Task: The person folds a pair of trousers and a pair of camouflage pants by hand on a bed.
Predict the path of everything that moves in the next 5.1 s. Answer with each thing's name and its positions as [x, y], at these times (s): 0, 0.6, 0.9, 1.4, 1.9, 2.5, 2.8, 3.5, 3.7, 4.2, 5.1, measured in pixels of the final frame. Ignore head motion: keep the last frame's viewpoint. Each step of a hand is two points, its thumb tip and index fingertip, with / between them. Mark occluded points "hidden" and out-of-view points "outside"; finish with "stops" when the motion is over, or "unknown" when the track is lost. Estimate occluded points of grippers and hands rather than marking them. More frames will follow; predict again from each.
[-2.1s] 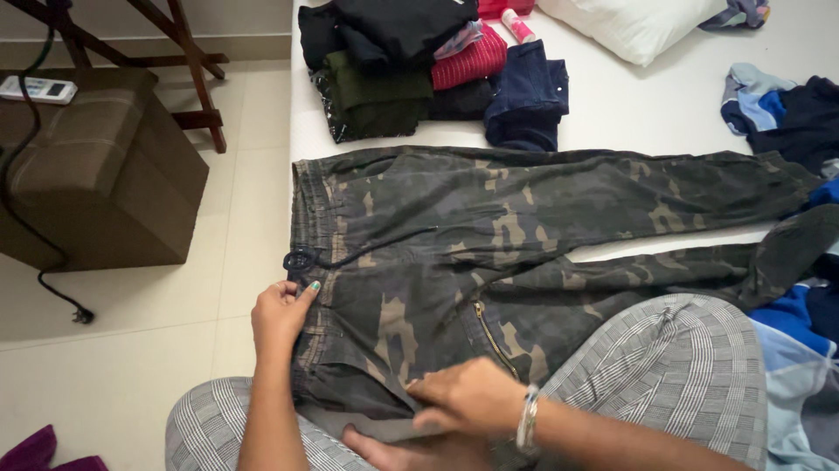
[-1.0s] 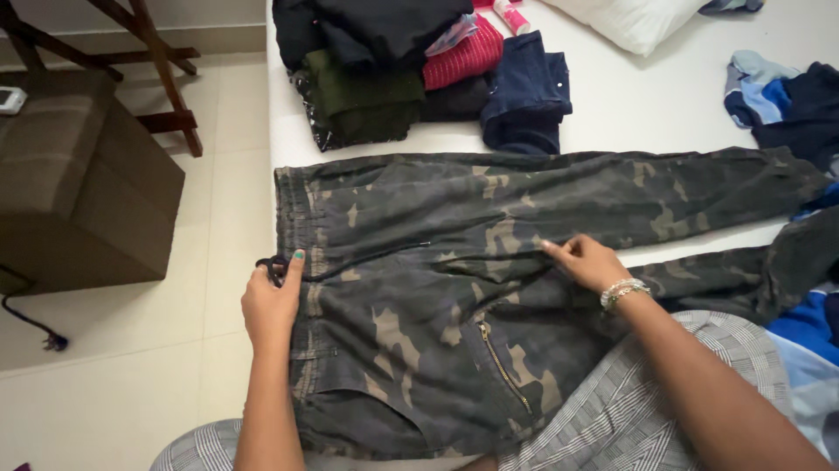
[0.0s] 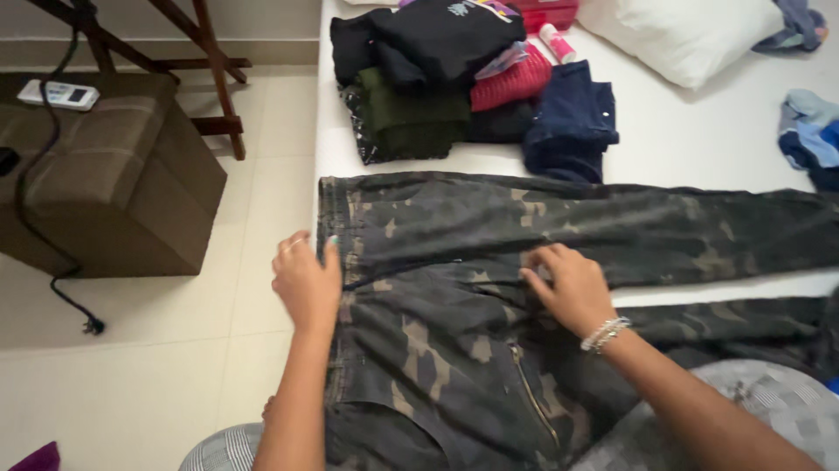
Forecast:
camouflage pants: [544, 288] [537, 266] [542, 274] [557, 305] [557, 305] [552, 314] [556, 295] [544, 278] [535, 274] [523, 235] [553, 242]
left hand: [332, 240]/[303, 236] [333, 173]/[312, 171] [333, 187]/[301, 177] [406, 337]/[401, 294] [393, 344]/[385, 304] [344, 350]/[352, 338] [318, 374]/[363, 377] [340, 358]/[336, 314] [341, 343]/[327, 321] [340, 265]/[337, 256] [333, 270]/[322, 287]
right hand: [527, 273]/[535, 268] [420, 254]/[420, 239] [414, 274]/[411, 232] [448, 386]/[443, 330] outside/[412, 424] outside/[414, 469] [451, 382]/[435, 362] [481, 291]/[486, 271] [535, 339]/[544, 315] [596, 190]/[601, 201] [536, 308]/[521, 255]

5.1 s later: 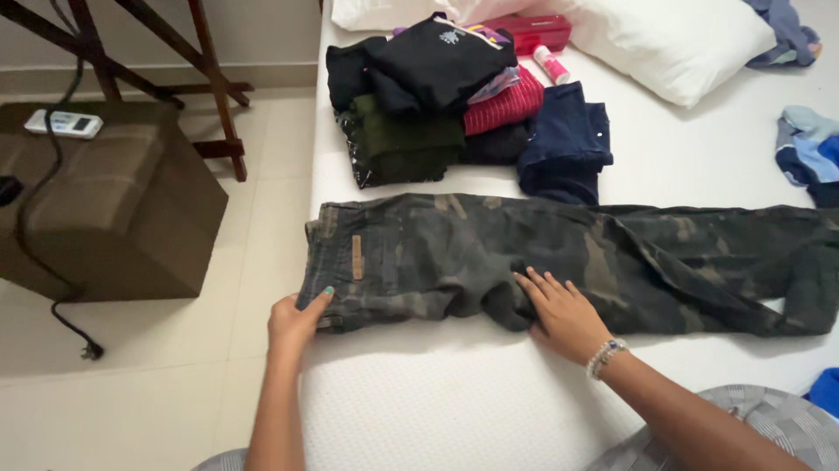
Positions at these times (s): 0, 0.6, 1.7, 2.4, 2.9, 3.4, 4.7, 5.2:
camouflage pants: [551, 259] [513, 307] [522, 299] [532, 294] [517, 301] [510, 316] [477, 323] [500, 303]
left hand: [331, 291]/[320, 308] [251, 355]/[243, 352] [299, 411]/[313, 343] [359, 411]/[351, 346] [387, 398]/[396, 369] [371, 417]/[388, 389] [553, 401]/[551, 378] [623, 370]/[627, 326]
right hand: [535, 326]/[518, 273] [533, 383]/[487, 341] [551, 369]/[537, 333] [544, 333]/[549, 296] [482, 372]/[507, 375] [459, 450]/[469, 428] [673, 289]/[675, 282] [750, 280]/[759, 294]

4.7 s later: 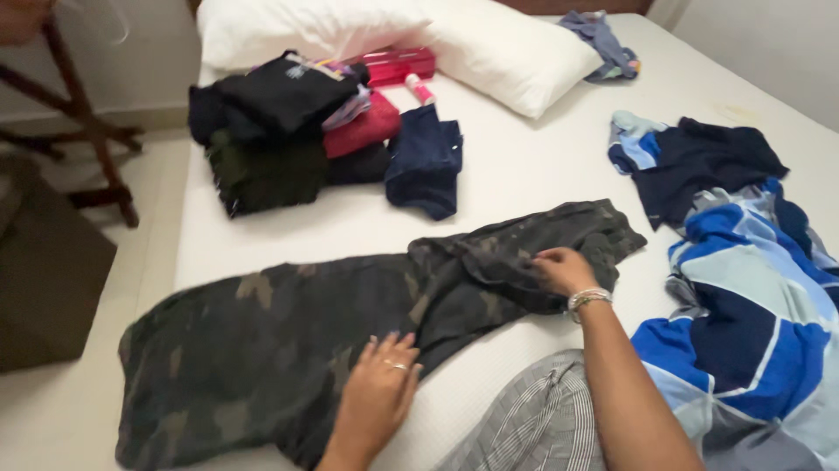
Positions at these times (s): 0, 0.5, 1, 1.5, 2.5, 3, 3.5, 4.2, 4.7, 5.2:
camouflage pants: [380, 321] [405, 299] [437, 289] [450, 275] [406, 313] [407, 310] [407, 310] [378, 315] [374, 313] [333, 318]
left hand: [414, 370]/[413, 350] [488, 336]/[487, 296] [473, 239]/[474, 212] [474, 232]/[463, 218] [508, 285]/[495, 251] [375, 266]/[383, 258] [164, 316]/[153, 299] [161, 310]/[153, 310] [173, 306]/[162, 291] [375, 398]/[367, 369]
right hand: [536, 261]/[541, 255] [602, 244]/[615, 255] [716, 205]/[718, 216] [695, 147]/[687, 139] [640, 217]/[670, 218] [469, 257]/[480, 219] [356, 280]/[352, 260] [253, 260]/[263, 256] [319, 275]/[318, 246] [525, 274]/[541, 254]

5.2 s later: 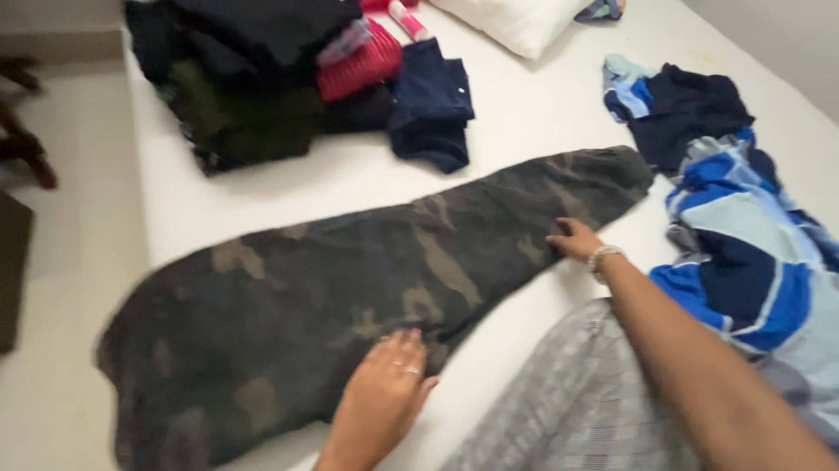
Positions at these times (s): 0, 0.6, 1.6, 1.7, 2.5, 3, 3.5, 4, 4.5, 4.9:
camouflage pants: [374, 290] [427, 279] [459, 237] [473, 235] [366, 308] [333, 307] [344, 300] [343, 305] [444, 291] [433, 292]
left hand: [431, 377]/[420, 345] [452, 371]/[432, 348] [530, 267]/[506, 231] [546, 283]/[517, 251] [147, 314]/[227, 290] [53, 333]/[151, 296] [124, 307]/[149, 310] [188, 334]/[148, 321] [335, 327]/[301, 309] [340, 299]/[283, 290]
right hand: [544, 236]/[557, 215] [555, 213]/[609, 213] [631, 183]/[620, 179] [634, 177]/[623, 171] [427, 231]/[429, 203] [272, 362]/[222, 326] [474, 209]/[471, 231] [451, 224]/[447, 214] [554, 209]/[554, 196] [542, 230]/[553, 241]

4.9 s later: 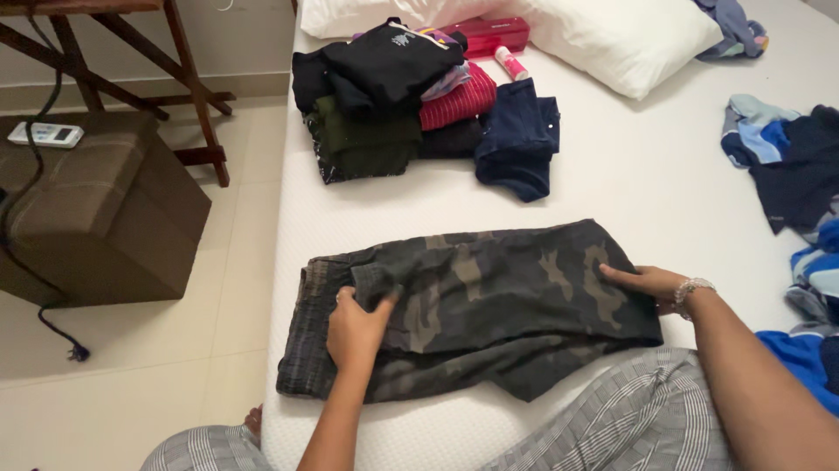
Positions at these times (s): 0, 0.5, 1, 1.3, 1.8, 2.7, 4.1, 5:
camouflage pants: [475, 311] [465, 312] [464, 313] [464, 316] [455, 310] [460, 315] [455, 322] [455, 322]
left hand: [395, 307]/[351, 293] [340, 298]/[321, 301] [351, 270]/[320, 275] [334, 279]/[305, 284] [317, 301]/[304, 295] [407, 401]/[369, 314] [395, 315]/[383, 283] [402, 321]/[380, 281]
right hand: [605, 271]/[621, 285] [572, 284]/[598, 237] [512, 310]/[521, 257] [517, 302]/[530, 254] [550, 302]/[550, 290] [552, 416]/[538, 402] [514, 314]/[527, 269] [539, 294]/[555, 256]

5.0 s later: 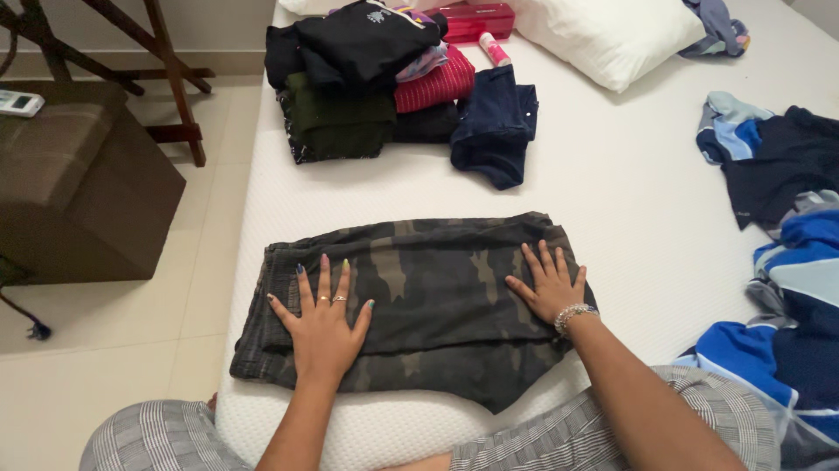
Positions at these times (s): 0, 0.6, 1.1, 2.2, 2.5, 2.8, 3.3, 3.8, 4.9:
camouflage pants: [419, 307] [419, 307] [418, 306] [384, 309] [380, 309] [379, 310] [373, 310] [367, 311] [376, 313]
left hand: [367, 305]/[345, 264] [367, 305]/[345, 266] [422, 289]/[386, 255] [416, 239]/[451, 251] [389, 246]/[433, 255] [411, 261]/[438, 264] [403, 266]/[431, 268] [384, 267]/[399, 267] [440, 279]/[407, 249]
right hand: [508, 283]/[526, 246] [507, 283]/[526, 245] [546, 265]/[580, 243] [442, 312]/[448, 242] [426, 320]/[412, 288] [441, 287]/[450, 245] [420, 318]/[430, 262] [389, 354]/[401, 294] [457, 304]/[460, 293]

